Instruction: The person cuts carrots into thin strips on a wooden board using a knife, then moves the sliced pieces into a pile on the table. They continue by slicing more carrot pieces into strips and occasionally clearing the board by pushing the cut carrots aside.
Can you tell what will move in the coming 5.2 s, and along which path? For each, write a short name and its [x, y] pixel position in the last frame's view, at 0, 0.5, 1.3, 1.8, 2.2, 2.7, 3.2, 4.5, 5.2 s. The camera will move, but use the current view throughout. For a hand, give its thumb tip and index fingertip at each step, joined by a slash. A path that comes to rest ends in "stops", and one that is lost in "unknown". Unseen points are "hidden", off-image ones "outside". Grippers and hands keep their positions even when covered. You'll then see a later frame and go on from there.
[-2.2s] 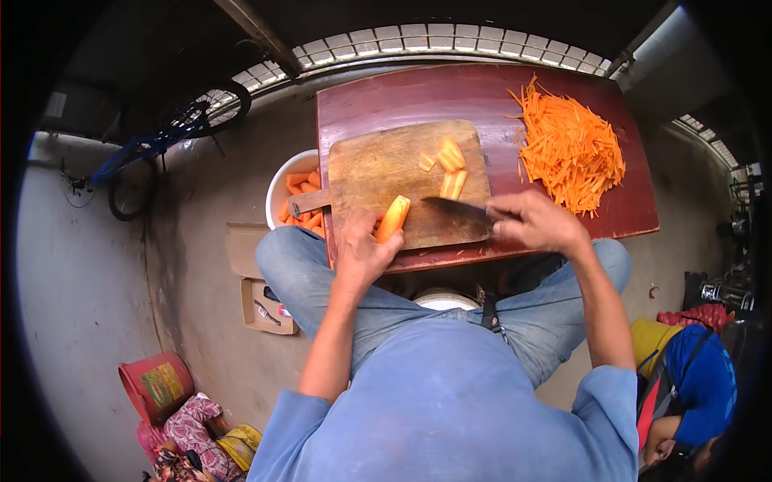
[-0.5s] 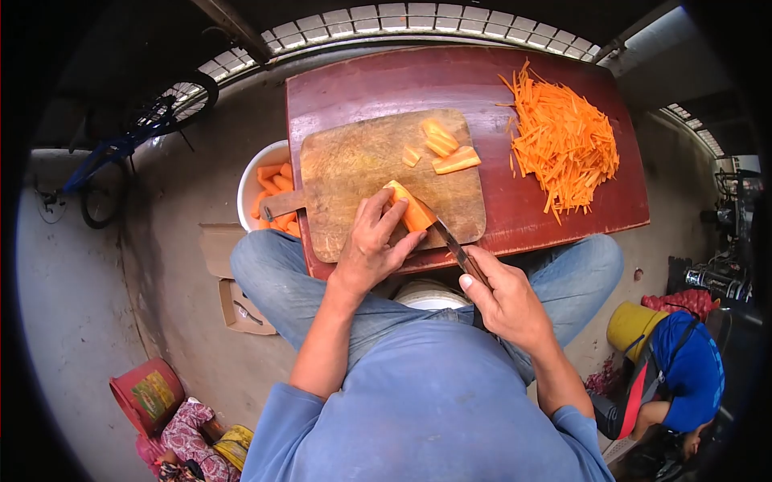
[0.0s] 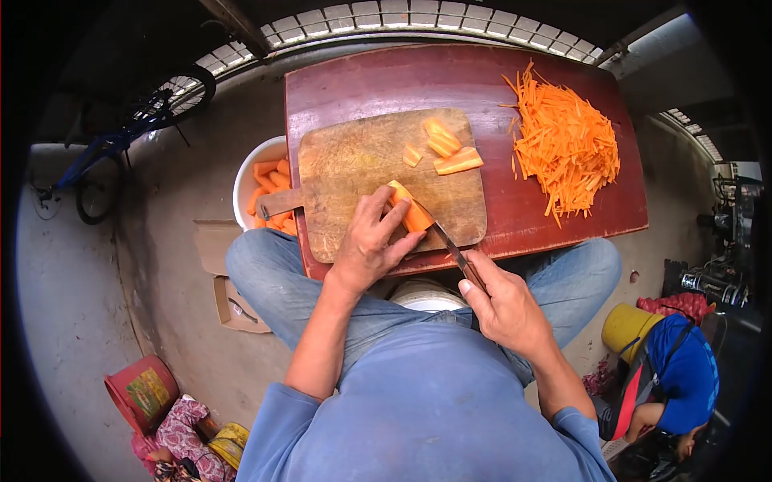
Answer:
cleaver with wooden handle: [450, 245] [424, 210] [442, 235] [424, 207] [428, 222] [432, 230] [419, 207] [421, 219] [421, 221]
right hand: [463, 286]/[463, 256] [434, 237]/[436, 218] [455, 276]/[456, 251] [443, 245]/[444, 226] [438, 251]/[441, 233] [445, 261]/[448, 245] [434, 240]/[439, 226] [436, 257]/[444, 244] [439, 260]/[447, 248]

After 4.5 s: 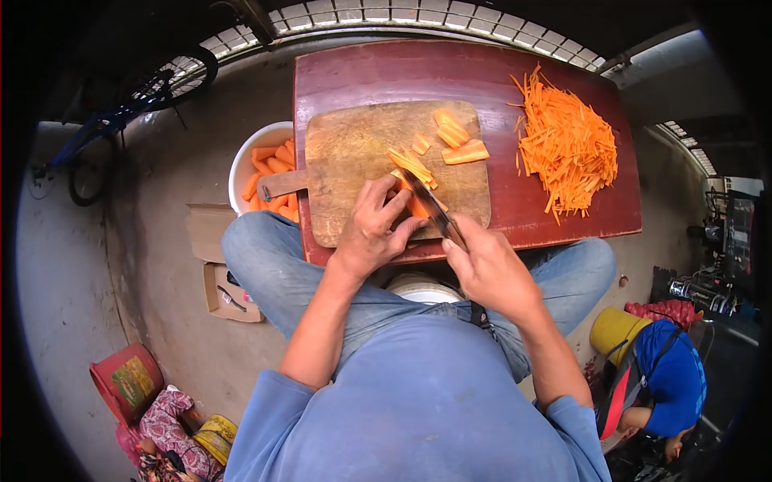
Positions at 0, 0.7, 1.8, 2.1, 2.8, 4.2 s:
cleaver with wooden handle: [432, 206] [432, 208] [420, 193] [428, 205] [427, 206] [443, 231]
right hand: [446, 243]/[453, 232] [449, 247]/[456, 236] [436, 222]/[442, 215] [446, 241]/[450, 230] [443, 243]/[450, 233] [461, 266]/[456, 240]

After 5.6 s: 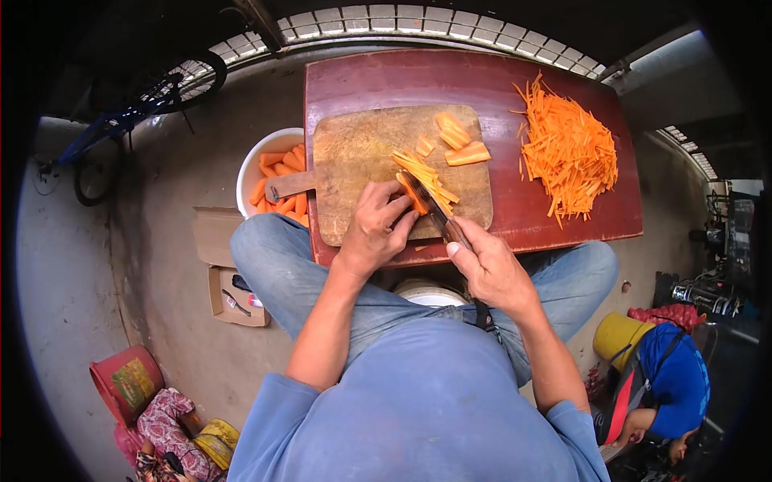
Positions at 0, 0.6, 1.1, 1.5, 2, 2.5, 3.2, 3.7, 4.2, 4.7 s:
cleaver with wooden handle: [434, 211] [431, 212] [440, 200] [428, 210] [471, 190] [469, 221] [458, 220] [457, 237] [622, 200] [634, 184]
bunch of thin carrot strips: [426, 178] [426, 178] [426, 178] [426, 178] [426, 178] [423, 188] [422, 181] [437, 186] [625, 152] [613, 144]
left hand: [412, 214]/[412, 197] [413, 214]/[413, 199] [412, 214]/[409, 196] [412, 214]/[411, 196] [421, 217]/[412, 182] [428, 213]/[411, 164] [421, 198]/[410, 155] [427, 194]/[428, 163] [616, 154]/[625, 137] [603, 162]/[624, 142]
right hand: [452, 245]/[448, 227] [449, 244]/[446, 229] [456, 240]/[452, 217] [439, 239]/[437, 218] [493, 227]/[484, 223] [485, 246]/[479, 252] [476, 214]/[462, 230] [480, 221]/[465, 241] [642, 194]/[624, 199] [647, 186]/[631, 190]

